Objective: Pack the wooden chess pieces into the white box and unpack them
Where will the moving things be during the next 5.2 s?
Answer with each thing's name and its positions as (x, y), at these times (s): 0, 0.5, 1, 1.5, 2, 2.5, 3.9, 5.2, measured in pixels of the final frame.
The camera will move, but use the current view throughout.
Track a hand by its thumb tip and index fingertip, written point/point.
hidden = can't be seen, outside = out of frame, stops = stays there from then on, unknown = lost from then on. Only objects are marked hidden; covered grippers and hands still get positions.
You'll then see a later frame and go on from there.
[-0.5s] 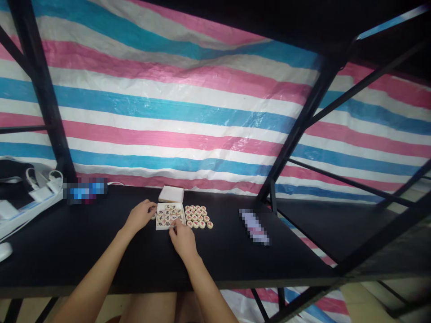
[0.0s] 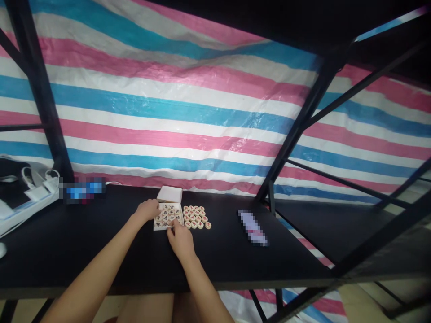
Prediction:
round wooden chess piece: (159, 209) (148, 225) (148, 222) stops
left hand: (160, 211)/(159, 210) (146, 230)/(151, 221) (144, 224)/(145, 226) (146, 224)/(147, 227) (148, 229)/(153, 228) (150, 222)/(153, 223) (146, 230)/(145, 230) (147, 230)/(149, 219)

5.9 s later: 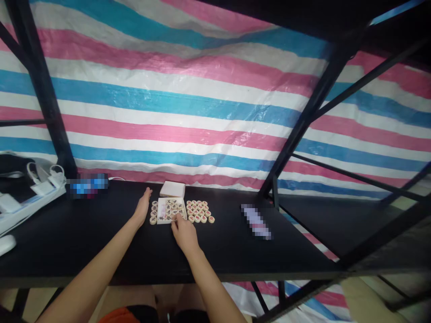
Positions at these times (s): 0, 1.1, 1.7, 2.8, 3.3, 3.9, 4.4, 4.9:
round wooden chess piece: hidden (162, 213) (146, 204) hidden (148, 204) stops
round wooden chess piece: hidden hidden hidden (160, 197) (143, 211) (145, 211) stops
left hand: (147, 189)/(152, 190) (161, 219)/(162, 219) (147, 202)/(146, 203) (162, 197)/(160, 197) (139, 215)/(145, 207) (143, 213)/(148, 205) (146, 206)/(150, 204) (146, 206)/(149, 206)

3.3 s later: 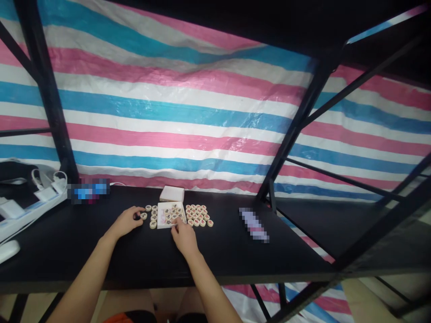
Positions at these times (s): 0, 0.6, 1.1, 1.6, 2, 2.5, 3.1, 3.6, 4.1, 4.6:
left hand: (140, 220)/(146, 212) (144, 217)/(148, 210) (146, 210)/(150, 208) (146, 210)/(149, 211) (141, 215)/(147, 206) (143, 216)/(149, 210) (144, 216)/(148, 211) stops

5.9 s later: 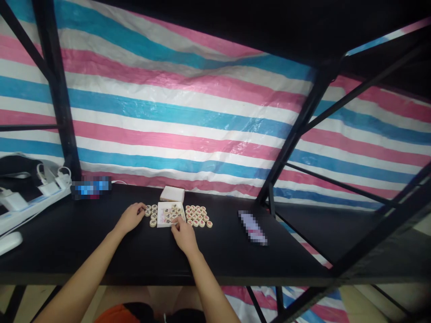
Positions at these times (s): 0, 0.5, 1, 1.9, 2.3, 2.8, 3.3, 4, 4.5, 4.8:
round wooden chess piece: hidden hidden hidden (167, 217) (168, 216) (142, 216) (144, 219) stops
left hand: (143, 211)/(147, 210) (151, 212)/(154, 211) (171, 219)/(162, 224) (171, 220)/(163, 220) (171, 220)/(166, 221) (145, 215)/(140, 217) (146, 197)/(149, 198) (142, 195)/(149, 197) (147, 196)/(153, 197) (151, 197)/(157, 200)

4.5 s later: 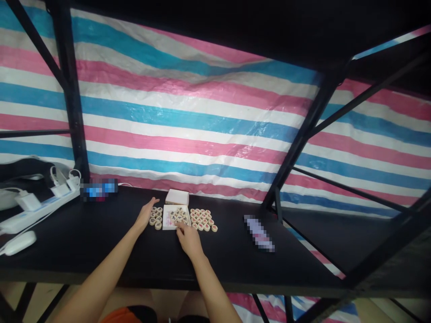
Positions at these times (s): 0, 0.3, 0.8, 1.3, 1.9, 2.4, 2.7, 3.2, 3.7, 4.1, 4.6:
round wooden chess piece: hidden hidden hidden hidden hidden hidden hidden hidden hidden (166, 220) (160, 214)
left hand: (154, 198)/(159, 200) (158, 199)/(163, 202) (161, 205)/(163, 205) (154, 225)/(157, 210) (153, 222)/(155, 212) (154, 221)/(155, 214) (165, 214)/(164, 213) (173, 225)/(172, 226) (172, 221)/(171, 221) (170, 221)/(171, 221) (163, 213)/(164, 213)

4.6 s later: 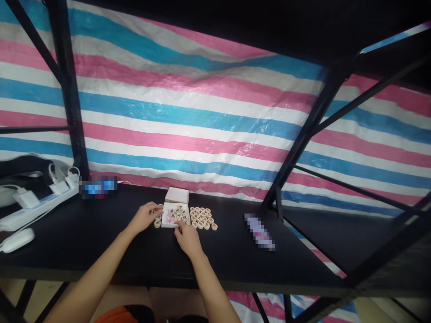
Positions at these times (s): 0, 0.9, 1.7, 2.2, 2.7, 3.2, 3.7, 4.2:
round wooden chess piece: (159, 212) (149, 224) (149, 223) hidden hidden hidden hidden (150, 223)
round wooden chess piece: hidden hidden hidden hidden hidden hidden (164, 216) (147, 205)
left hand: (162, 211)/(163, 211) (148, 221)/(148, 220) (154, 220)/(148, 222) (164, 215)/(155, 224) (163, 213)/(159, 223) (163, 212)/(159, 223) (166, 216)/(165, 220) (146, 206)/(144, 211)
right hand: (178, 228)/(175, 224) (175, 227)/(172, 218) (174, 230)/(172, 224) (173, 231)/(170, 222) (172, 230)/(168, 221) (171, 228)/(169, 221) (168, 234)/(162, 219) (173, 230)/(169, 223)

